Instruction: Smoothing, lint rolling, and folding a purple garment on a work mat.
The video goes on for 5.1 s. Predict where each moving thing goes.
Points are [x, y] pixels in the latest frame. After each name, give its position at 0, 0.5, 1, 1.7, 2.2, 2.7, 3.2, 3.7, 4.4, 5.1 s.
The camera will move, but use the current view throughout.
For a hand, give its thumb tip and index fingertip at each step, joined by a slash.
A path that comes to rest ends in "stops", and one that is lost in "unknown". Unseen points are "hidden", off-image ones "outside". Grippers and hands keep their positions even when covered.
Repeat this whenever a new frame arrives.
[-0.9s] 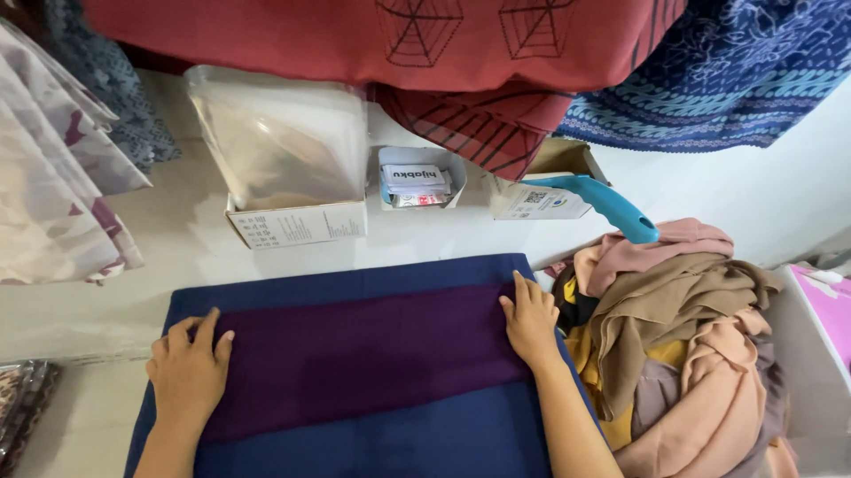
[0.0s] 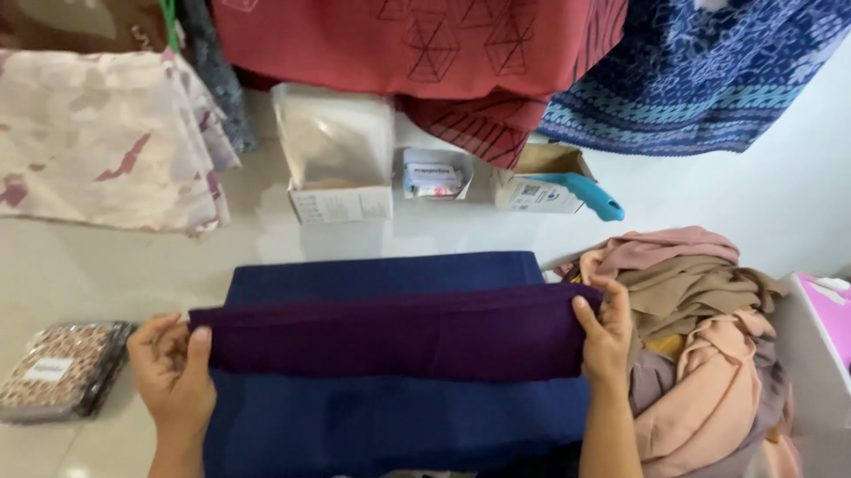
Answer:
folded purple garment: [392, 336] [392, 363] [408, 369] stops
blue lint roller: [574, 187] [574, 187] [574, 187] [574, 187] [574, 187] [625, 153] [336, 345] [511, 324] [341, 389] [562, 356]
left hand: [202, 338]/[173, 320] [261, 333]/[258, 320] [411, 360]/[410, 323] [318, 352]/[285, 325] [288, 345]/[255, 313] [224, 348]/[213, 326] [295, 368]/[304, 333] [305, 360]/[306, 331] [305, 362]/[307, 332] [310, 355]/[309, 328]
right hand: [577, 303]/[590, 281] [516, 312]/[526, 288] [414, 356]/[411, 325] [509, 340]/[521, 315] [670, 190]/[656, 185] [638, 211]/[655, 177] [383, 349]/[343, 338] [560, 328]/[521, 317] [391, 386]/[349, 381] [607, 350]/[576, 344]

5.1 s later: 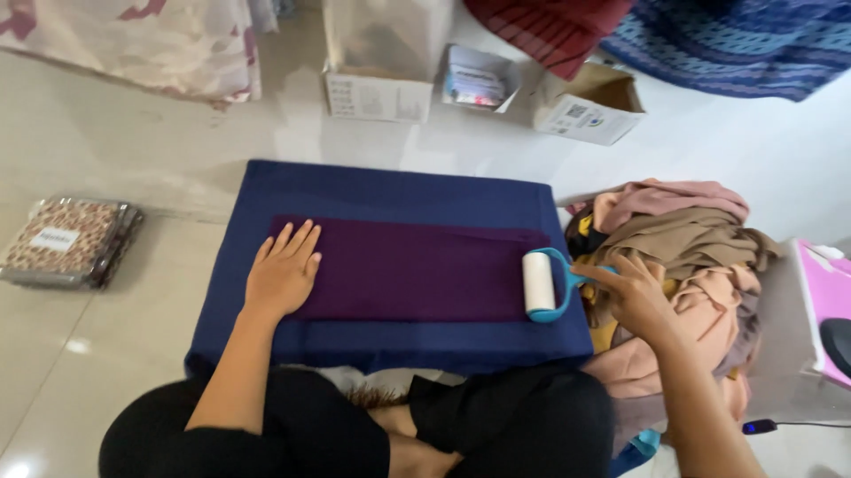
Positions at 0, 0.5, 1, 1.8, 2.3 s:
blue lint roller: [561, 281] [463, 241] [570, 252] [571, 292] [666, 165]
right hand: [604, 281]/[575, 272] [497, 238]/[475, 232] [606, 255]/[587, 241] [622, 302]/[586, 285] [691, 219]/[705, 179]

